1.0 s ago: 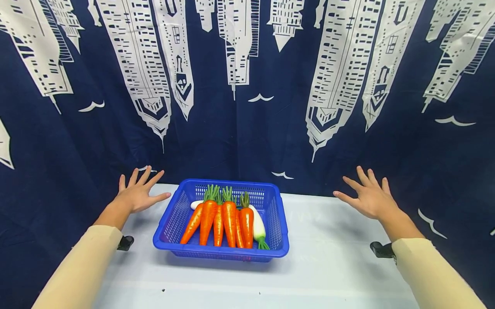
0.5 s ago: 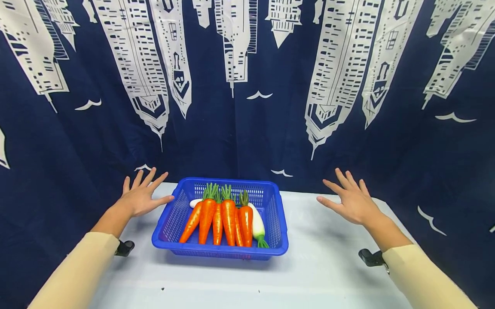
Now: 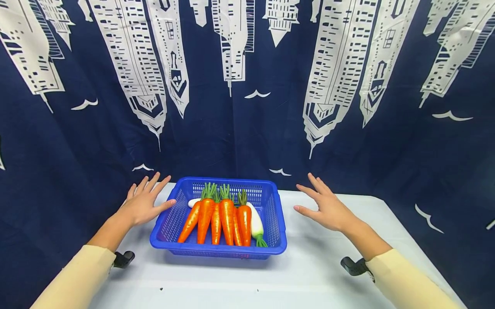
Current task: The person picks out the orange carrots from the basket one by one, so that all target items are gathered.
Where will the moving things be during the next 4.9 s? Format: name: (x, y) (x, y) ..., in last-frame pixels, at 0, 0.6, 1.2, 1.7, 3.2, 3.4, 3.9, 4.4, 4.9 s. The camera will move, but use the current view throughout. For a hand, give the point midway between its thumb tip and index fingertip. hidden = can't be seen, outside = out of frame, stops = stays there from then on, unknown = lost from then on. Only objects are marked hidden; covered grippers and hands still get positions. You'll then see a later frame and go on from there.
left hand: (177, 189) (178, 193) (178, 198) (174, 202) stops
right hand: (302, 197) (277, 202) (263, 204) (253, 202) (244, 209) (245, 210) stops

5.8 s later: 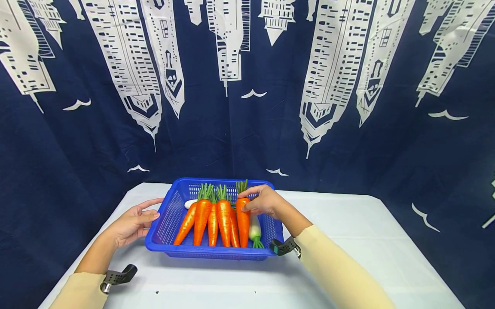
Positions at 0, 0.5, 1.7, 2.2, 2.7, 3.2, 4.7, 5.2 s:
orange carrot: (244, 215) (247, 210) (263, 211) (271, 211) (283, 209) (293, 209) (298, 224) (297, 224)
right hand: (245, 205) (250, 195) (267, 194) (275, 194) (287, 193) (298, 194) (301, 212) (300, 213)

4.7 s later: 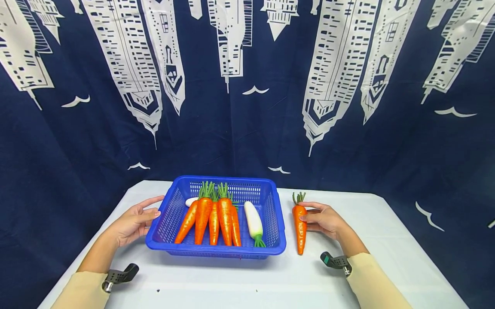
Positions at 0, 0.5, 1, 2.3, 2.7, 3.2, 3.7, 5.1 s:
right hand: (303, 211) (302, 212) (303, 212) (306, 213) (306, 212) (307, 206) (294, 201) (257, 206)

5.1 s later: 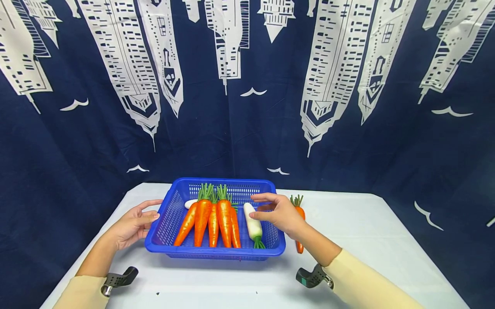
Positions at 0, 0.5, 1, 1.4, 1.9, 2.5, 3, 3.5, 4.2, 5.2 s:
right hand: (256, 207) (243, 209) (235, 208) (231, 207) (228, 206) (225, 207) (224, 208) (225, 209) (230, 206) (235, 198)

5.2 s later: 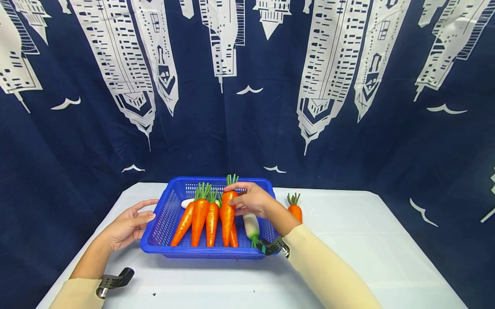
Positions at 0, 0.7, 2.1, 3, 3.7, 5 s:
orange carrot: (228, 211) (236, 206) (251, 204) (268, 210) (288, 214) (310, 219)
right hand: (232, 197) (239, 193) (257, 189) (274, 194) (293, 199) (314, 205)

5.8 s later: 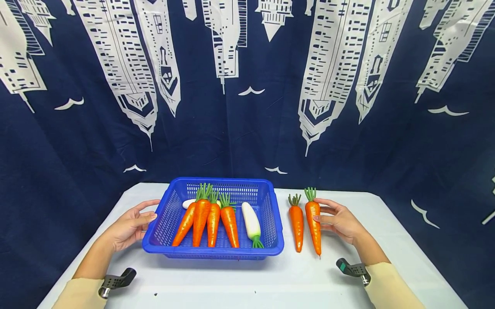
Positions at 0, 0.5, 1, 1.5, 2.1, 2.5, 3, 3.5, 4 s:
right hand: (318, 208) (316, 211) (315, 213) (314, 213) (314, 213) (316, 213) (315, 212) (311, 205) (299, 203)

